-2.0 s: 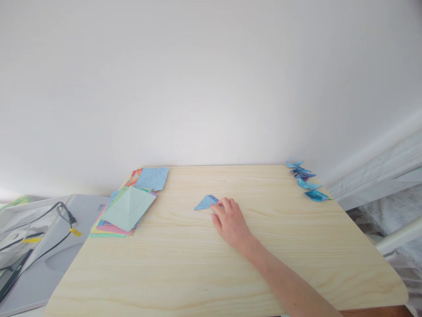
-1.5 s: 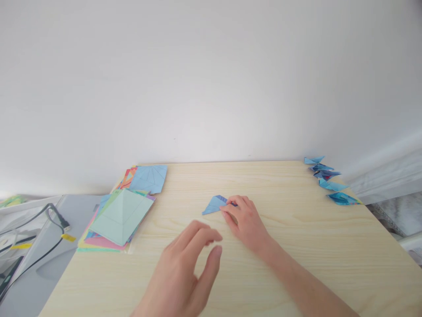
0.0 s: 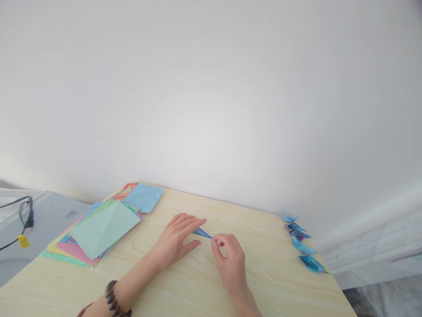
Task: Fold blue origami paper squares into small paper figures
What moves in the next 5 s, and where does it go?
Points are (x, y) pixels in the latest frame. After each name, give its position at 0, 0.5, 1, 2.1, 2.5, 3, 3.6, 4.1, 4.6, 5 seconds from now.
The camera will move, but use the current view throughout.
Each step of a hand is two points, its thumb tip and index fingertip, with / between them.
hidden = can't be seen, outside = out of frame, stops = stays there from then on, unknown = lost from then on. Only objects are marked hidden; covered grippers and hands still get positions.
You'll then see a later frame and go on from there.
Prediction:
folded blue origami paper: (200, 232) (197, 237) (195, 244) (193, 244) (195, 243) (194, 242) (193, 242) (194, 244) (190, 243) (187, 243)
left hand: (198, 240)/(205, 222) (196, 238)/(200, 240) (195, 247)/(203, 244) (197, 247)/(203, 243) (197, 246)/(204, 245) (198, 245)/(204, 243) (198, 246)/(203, 244) (199, 249)/(205, 247) (200, 247)/(203, 247) (201, 246)/(204, 250)
right hand: (217, 243)/(213, 243) (213, 244)/(210, 243) (214, 246)/(210, 243) (212, 248)/(208, 243) (212, 247)/(206, 246) (210, 246)/(210, 239) (212, 248)/(209, 244) (210, 250)/(208, 248) (211, 249)/(209, 245) (211, 251)/(205, 248)

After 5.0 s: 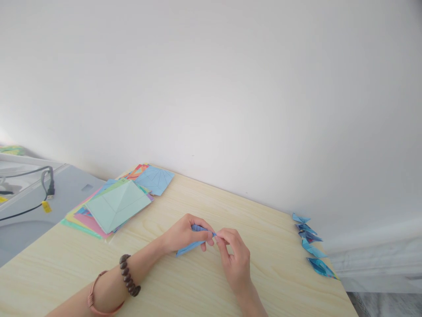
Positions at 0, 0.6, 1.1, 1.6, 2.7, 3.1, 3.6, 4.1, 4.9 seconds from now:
folded blue origami paper: (198, 231) (191, 249) (199, 233) (200, 233) (214, 219) (214, 228) (220, 223) (221, 230) (221, 230)
left hand: (212, 236)/(215, 240) (210, 237)/(211, 245) (211, 237)/(212, 242) (211, 237)/(212, 242) (212, 227)/(210, 217) (210, 229)/(216, 227) (209, 223)/(205, 206) (209, 221)/(207, 215) (207, 225)/(207, 219)
right hand: (222, 241)/(217, 238) (221, 242)/(214, 240) (216, 240)/(215, 241) (216, 238)/(215, 245) (234, 228)/(231, 232) (229, 234)/(231, 223) (226, 236)/(224, 236) (221, 241)/(222, 243) (225, 242)/(224, 243)

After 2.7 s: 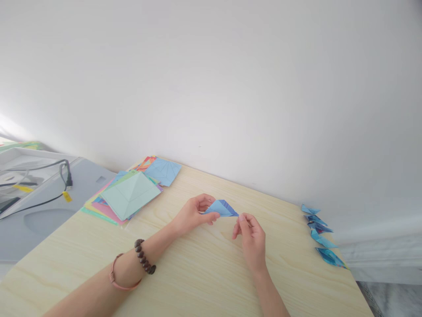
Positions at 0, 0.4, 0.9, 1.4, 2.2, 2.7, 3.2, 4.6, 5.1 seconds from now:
folded blue origami paper: (222, 209) (222, 217) (228, 213) (229, 218) stops
left hand: (220, 216)/(218, 207) (219, 218)/(224, 216) (218, 212)/(213, 196) (217, 210)/(215, 204) (215, 214)/(215, 208) (216, 214)/(216, 210) (215, 213)/(215, 214) (216, 207)/(215, 203) (220, 216)/(217, 208)
right hand: (242, 217)/(238, 221) (237, 223)/(238, 213) (234, 225)/(232, 225) (229, 229)/(230, 232) (233, 230)/(232, 231) (233, 231)/(232, 232) (237, 229)/(233, 226) (228, 230)/(227, 230) (228, 230)/(225, 229)

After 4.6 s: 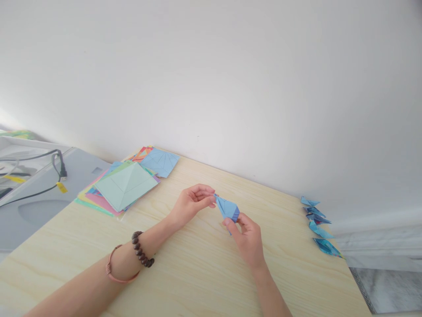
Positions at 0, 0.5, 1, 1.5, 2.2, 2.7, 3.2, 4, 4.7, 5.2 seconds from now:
left hand: (215, 199)/(213, 195) (218, 207)/(216, 199) (215, 198)/(213, 195) (214, 196)/(214, 196) (213, 201)/(215, 198) (213, 208)/(215, 205) (209, 205)/(213, 207) (213, 214)/(211, 215) (214, 212)/(211, 213) (214, 206)/(214, 207)
right hand: (227, 221)/(225, 221) (227, 221)/(224, 220) (224, 223)/(221, 224) (223, 224)/(221, 225) (228, 222)/(226, 224) (233, 221)/(233, 228) (233, 220)/(227, 207) unknown

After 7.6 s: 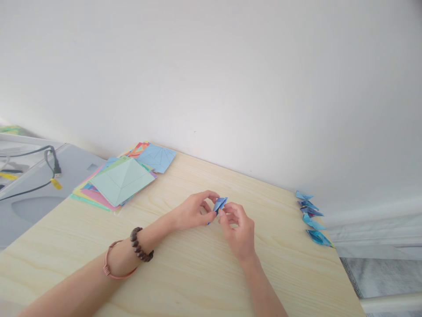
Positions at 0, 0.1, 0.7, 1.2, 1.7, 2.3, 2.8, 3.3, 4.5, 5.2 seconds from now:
folded blue origami paper: (219, 205) (218, 205) (208, 204) (208, 208) (211, 209) (213, 208) (216, 207) stops
left hand: (216, 214)/(221, 202) (215, 213)/(222, 199) (209, 203)/(216, 199) (207, 205)/(211, 200) (208, 208)/(215, 201) (210, 205)/(215, 198) (213, 205)/(220, 197) (215, 201)/(218, 194) (217, 204)/(219, 201) (216, 201)/(219, 202)
right hand: (222, 214)/(225, 208) (220, 214)/(223, 208) (222, 213)/(221, 208) (214, 218)/(217, 209) (219, 215)/(218, 204) (223, 212)/(218, 199) (228, 211)/(219, 200) (224, 211)/(218, 201) (225, 206)/(223, 205) (228, 205)/(224, 207)

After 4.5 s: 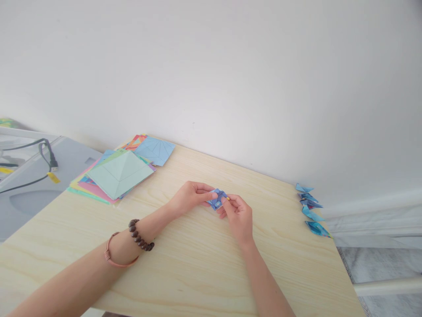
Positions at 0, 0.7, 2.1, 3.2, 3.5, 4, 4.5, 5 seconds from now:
left hand: (217, 196)/(219, 194) (217, 194)/(219, 195) (220, 203)/(219, 197) (219, 202)/(216, 201) (218, 200)/(214, 202) (218, 200)/(215, 204) (219, 200)/(215, 205) (218, 204)/(214, 207)

